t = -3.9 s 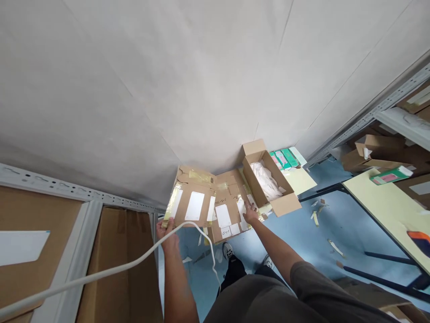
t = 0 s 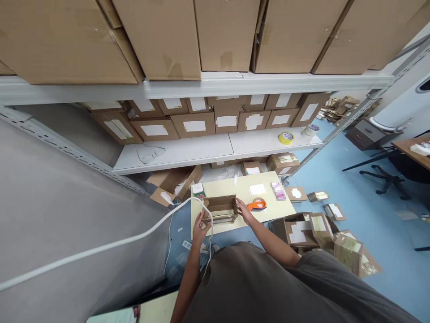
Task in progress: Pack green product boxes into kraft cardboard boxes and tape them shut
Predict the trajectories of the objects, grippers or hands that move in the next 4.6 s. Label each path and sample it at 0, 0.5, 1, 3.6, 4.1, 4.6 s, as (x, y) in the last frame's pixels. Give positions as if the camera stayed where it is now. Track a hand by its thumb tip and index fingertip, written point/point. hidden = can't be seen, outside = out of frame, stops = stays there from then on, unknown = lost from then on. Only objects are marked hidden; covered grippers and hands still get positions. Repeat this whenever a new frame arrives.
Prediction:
small kraft cardboard box: (221, 210) (223, 209) (224, 212) (238, 211) (239, 213) (240, 215)
orange tape dispenser: (257, 205) (257, 205) (257, 205) (258, 200) (242, 208) (242, 210)
left hand: (210, 222)/(206, 217) (214, 217)/(210, 212) (213, 212)/(205, 194) (230, 205)/(224, 201) unknown

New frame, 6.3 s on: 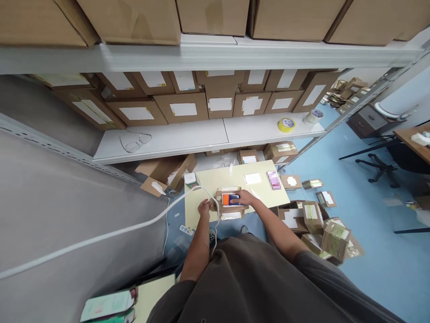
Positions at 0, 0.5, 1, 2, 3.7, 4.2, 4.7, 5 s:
small kraft cardboard box: (230, 205) (232, 204) (233, 201) (235, 201) (227, 194) stops
orange tape dispenser: (230, 199) (230, 198) (260, 195) (261, 196) (269, 197) stops
left hand: (213, 197)/(211, 197) (218, 195)/(218, 197) (223, 195)/(222, 197) (223, 195)/(220, 196) (220, 203)/(216, 194) (209, 196)/(204, 192) (226, 205)/(223, 196) (225, 205)/(224, 200)
right hand: (230, 201)/(234, 198) (228, 201)/(233, 197) (256, 198)/(263, 196) (261, 196)/(264, 196) (238, 198)/(238, 190) (248, 199)/(246, 189) (236, 198)/(233, 190) (239, 208)/(237, 187)

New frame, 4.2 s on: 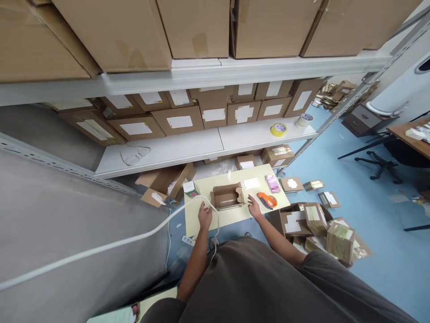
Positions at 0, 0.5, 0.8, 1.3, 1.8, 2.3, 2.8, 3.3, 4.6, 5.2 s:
small kraft cardboard box: (227, 196) (227, 199) (229, 199) (227, 194) (228, 224) outside outside outside outside (236, 233)
white padding paper: hidden hidden hidden hidden hidden hidden hidden hidden outside (238, 238)
left hand: (208, 204)/(203, 200) (226, 212)/(222, 203) (225, 212)/(224, 207) (226, 209)/(228, 211) (231, 243)/(231, 242) outside outside outside outside (236, 253)/(237, 249)
right hand: (247, 204)/(245, 194) (235, 204)/(232, 196) (239, 213)/(236, 193) (232, 197)/(232, 185) (233, 209)/(227, 203) outside outside outside outside (253, 229)/(245, 220)

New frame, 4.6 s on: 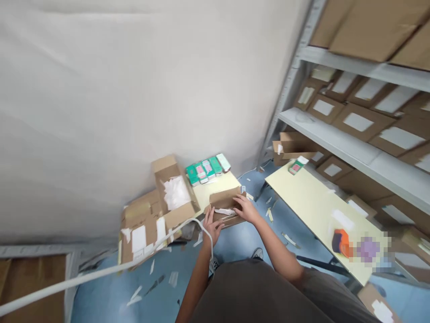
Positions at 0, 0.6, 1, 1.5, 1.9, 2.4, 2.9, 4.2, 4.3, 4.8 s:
small kraft cardboard box: (226, 208) (302, 200) (316, 187) (313, 185) (313, 185) (313, 185) (313, 185) (320, 183) (318, 185) (284, 188)
green product box: (298, 165) (298, 165) (298, 165) (298, 165) (293, 161) (299, 153) (317, 187) (311, 190) (310, 191) (279, 195)
white padding paper: (225, 212) (302, 202) (312, 187) (312, 182) (312, 178) hidden hidden hidden hidden hidden
left hand: (222, 224)/(223, 222) (290, 204)/(291, 206) (305, 187)/(307, 189) (296, 166)/(301, 166) (292, 158)/(296, 151) (299, 150)/(304, 143) (308, 178)/(312, 173) (303, 189)/(304, 189) (303, 190)/(303, 191) (273, 200)/(273, 201)
right hand: (235, 210)/(231, 200) (320, 210)/(322, 201) (324, 200)/(330, 191) (306, 164)/(310, 161) unknown

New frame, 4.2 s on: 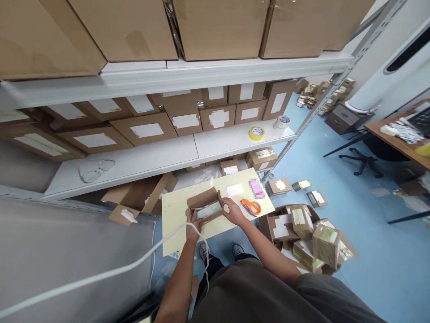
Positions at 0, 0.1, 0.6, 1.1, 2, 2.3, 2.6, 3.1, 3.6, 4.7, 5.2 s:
small kraft cardboard box: (205, 206) (206, 210) (188, 284) outside outside outside outside outside outside (208, 215) (210, 222)
green product box: (209, 211) (210, 214) (196, 279) outside outside outside outside outside hidden hidden hidden
white padding paper: hidden hidden hidden hidden hidden hidden outside outside outside (208, 219) (210, 220)
left hand: (204, 223)/(204, 220) (205, 226)/(206, 224) (198, 307)/(201, 298) outside outside outside outside outside outside (206, 230)/(207, 228) (204, 234)/(199, 217)
right hand: (223, 212)/(218, 199) (224, 213)/(219, 201) (199, 255)/(187, 249) outside outside unknown

